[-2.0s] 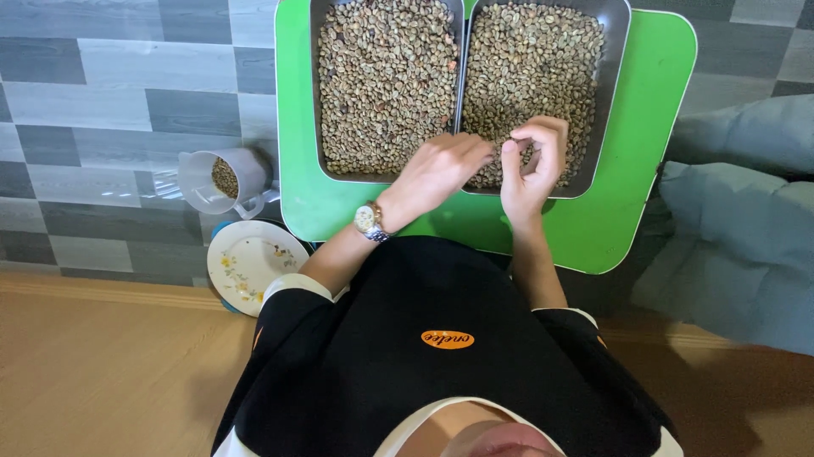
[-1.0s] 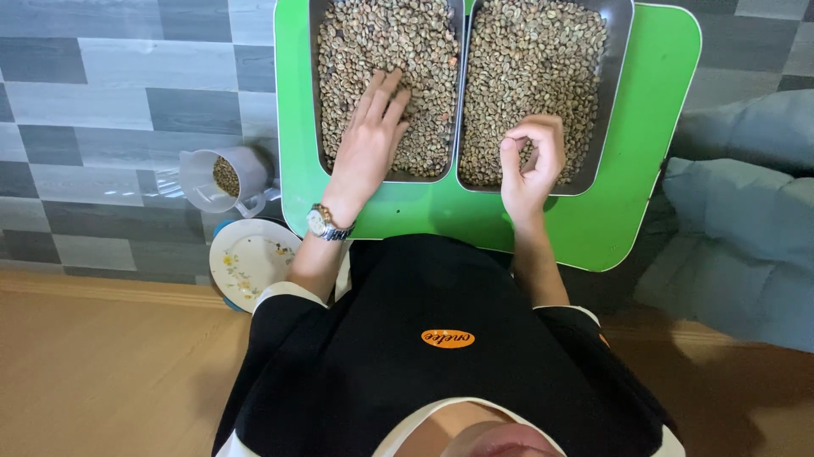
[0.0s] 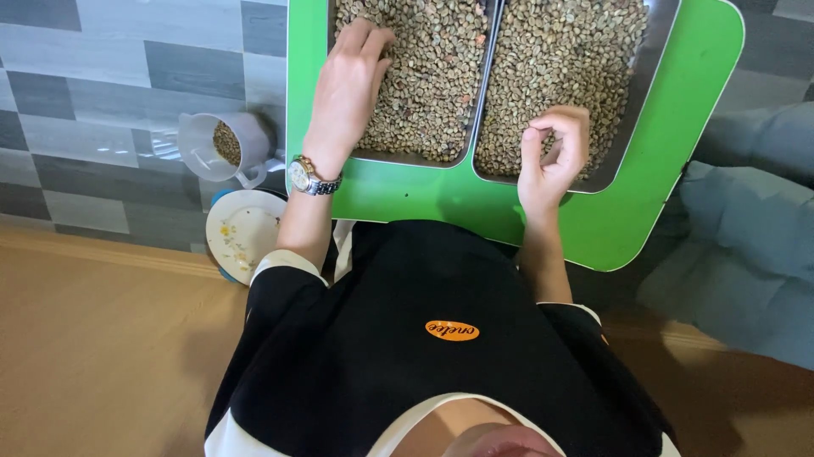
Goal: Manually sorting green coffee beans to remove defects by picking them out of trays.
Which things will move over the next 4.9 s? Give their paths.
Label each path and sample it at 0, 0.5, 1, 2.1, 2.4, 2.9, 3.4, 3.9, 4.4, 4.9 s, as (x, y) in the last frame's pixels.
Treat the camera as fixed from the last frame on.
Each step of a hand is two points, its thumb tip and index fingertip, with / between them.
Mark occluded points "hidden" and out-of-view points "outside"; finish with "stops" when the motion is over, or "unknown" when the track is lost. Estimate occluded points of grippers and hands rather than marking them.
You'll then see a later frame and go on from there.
left hand: (383, 62)/(391, 40) (387, 50)/(394, 41) (401, 62)/(411, 55) (500, 149)/(516, 152) (450, 137)/(447, 131) (425, 131)/(435, 114) (408, 63)/(427, 38) (436, 71)/(438, 58) (435, 75)/(446, 63) (439, 79)/(444, 74)

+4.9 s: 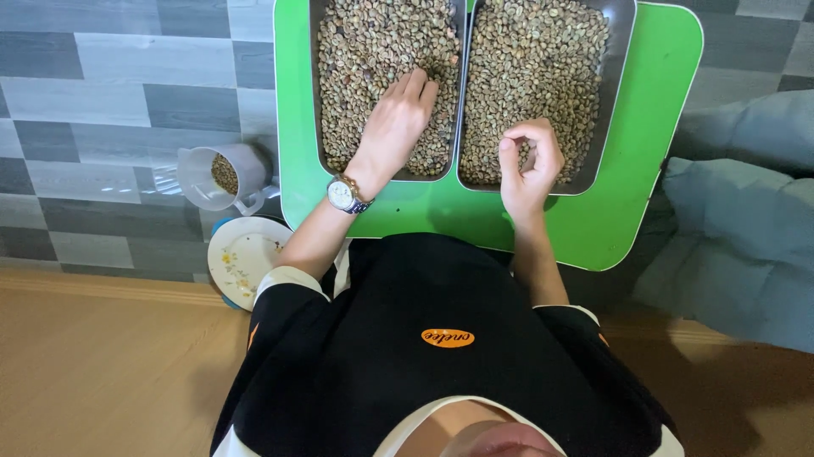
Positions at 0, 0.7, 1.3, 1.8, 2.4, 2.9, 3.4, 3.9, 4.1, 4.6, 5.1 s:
left hand: (422, 99)/(425, 94) (412, 97)/(423, 86) (411, 96)/(416, 90) (407, 101)/(417, 89) (474, 125)/(474, 127) (499, 142)/(497, 147) (479, 159)/(479, 162) (426, 121)/(424, 103) (432, 96)/(431, 73) (427, 98)/(436, 82) (424, 104)/(435, 91)

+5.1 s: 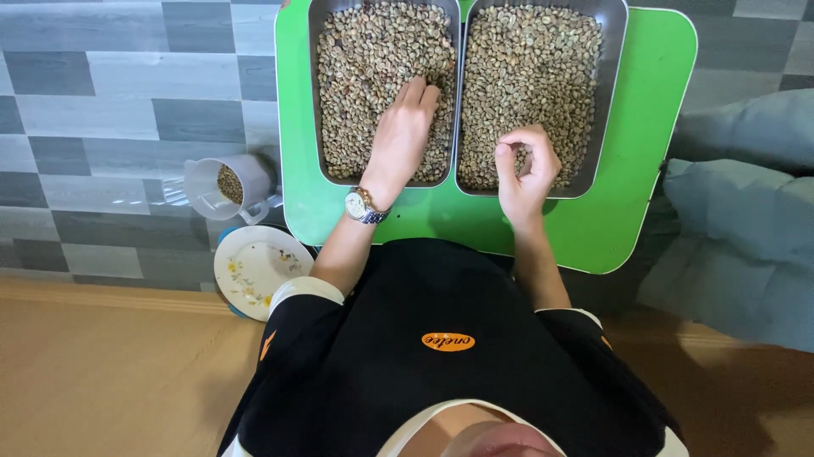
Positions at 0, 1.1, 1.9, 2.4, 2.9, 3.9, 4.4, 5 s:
left hand: (419, 112)/(429, 99) (499, 162)/(494, 163) (495, 166)/(496, 158) (383, 166)/(380, 150) (380, 139)/(368, 106) (381, 122)/(388, 104) (396, 116)/(401, 101) (395, 117)/(403, 105)

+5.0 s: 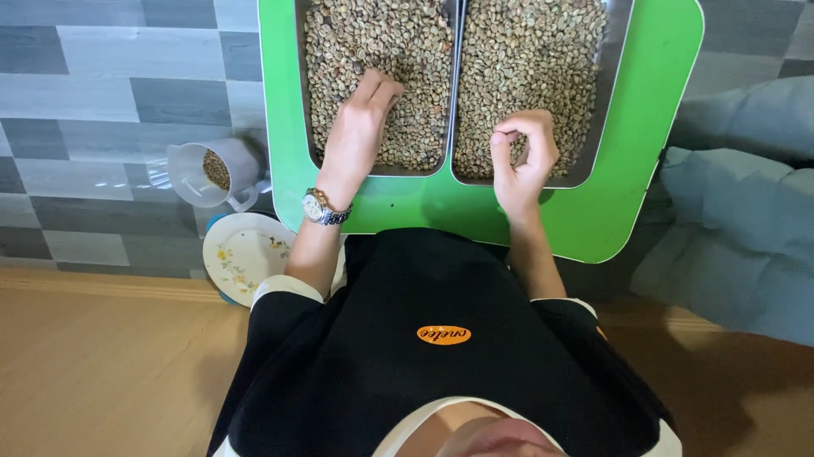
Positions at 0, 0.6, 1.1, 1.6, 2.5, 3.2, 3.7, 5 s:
green coffee bean: (399, 93) (392, 109) (380, 144) (380, 141) (377, 142) (377, 142) (409, 150) (499, 122)
left hand: (390, 102)/(399, 90) (392, 108)/(397, 104) (379, 143)/(382, 139) (378, 140)/(380, 139) (376, 141)/(377, 139) (376, 139)/(377, 140) (407, 154)/(412, 148) (489, 135)/(503, 127)
right hand: (493, 131)/(498, 129) (495, 128)/(496, 131) (495, 128)/(495, 130) (492, 122)/(490, 125) (487, 128)/(486, 132) (483, 131)/(484, 135) (481, 133)/(480, 132) (493, 117)/(496, 117)

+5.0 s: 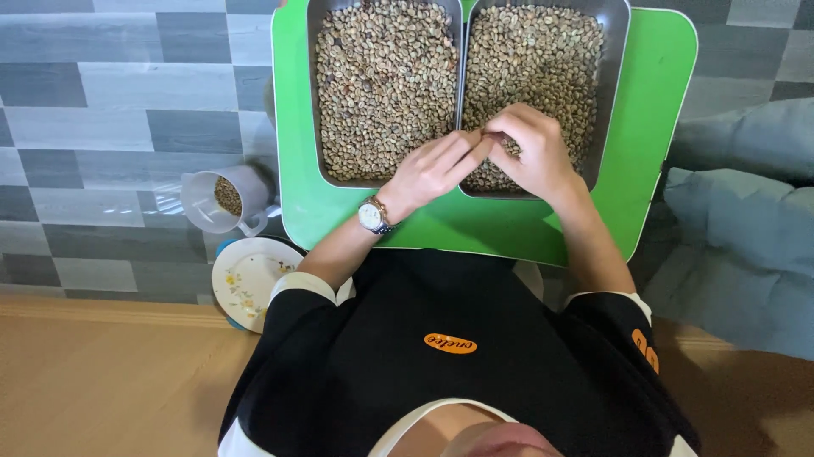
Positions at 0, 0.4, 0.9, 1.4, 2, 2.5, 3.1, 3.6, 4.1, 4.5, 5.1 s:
green coffee bean: (488, 136) (495, 137) (485, 142) (485, 144) (491, 145) (496, 143) (488, 153) (481, 152) (486, 156) hidden hidden
left hand: (477, 147)/(491, 140) (478, 148)/(491, 140) (479, 151)/(479, 150) (482, 152)/(483, 151) (482, 150)/(481, 153) (481, 147)/(484, 150) (484, 151)/(486, 152) (478, 156)/(490, 134) (479, 155)/(490, 138) (473, 144)/(487, 127) (380, 145)/(374, 125)
right hand: (484, 132)/(486, 132) (503, 125)/(510, 139) (484, 144)/(484, 143) (483, 142)/(484, 142) (490, 136)/(494, 136) (501, 137)/(504, 130) (488, 156)/(494, 153) (477, 148)/(478, 149) (489, 153)/(488, 159) (499, 151)/(499, 155) (495, 149)/(500, 149)

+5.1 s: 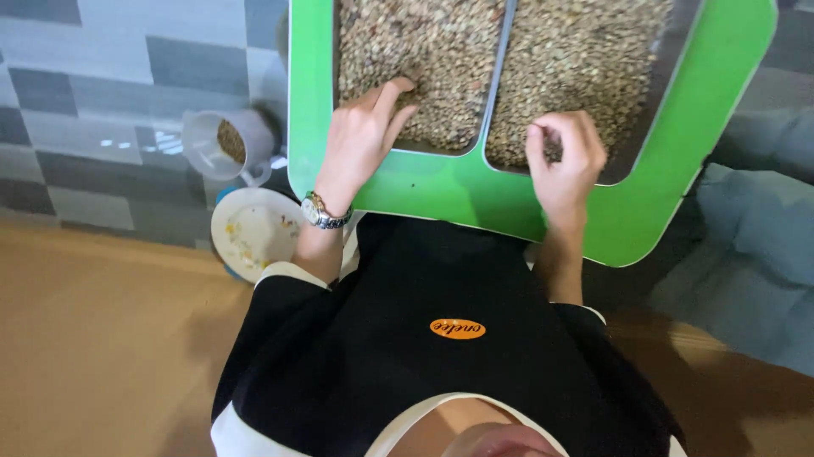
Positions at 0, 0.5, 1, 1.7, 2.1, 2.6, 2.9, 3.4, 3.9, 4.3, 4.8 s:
left hand: (407, 107)/(404, 83) (403, 82)/(405, 58) (404, 81)/(400, 69) (452, 109)/(452, 109) (523, 139)/(533, 138) (538, 144)/(545, 144) (549, 156)/(539, 152) (551, 157)/(539, 157) (471, 153)/(462, 157) (442, 94)/(430, 66) (456, 83)/(450, 65)
right hand: (534, 123)/(540, 123) (530, 130)/(534, 126) (527, 132)/(532, 128) (530, 126)/(530, 132) (571, 126)/(568, 108) (569, 142)/(567, 108) (570, 143)/(566, 110) (569, 143)/(563, 112) (545, 126)/(555, 114) (535, 125)/(547, 117) (532, 125)/(544, 118)

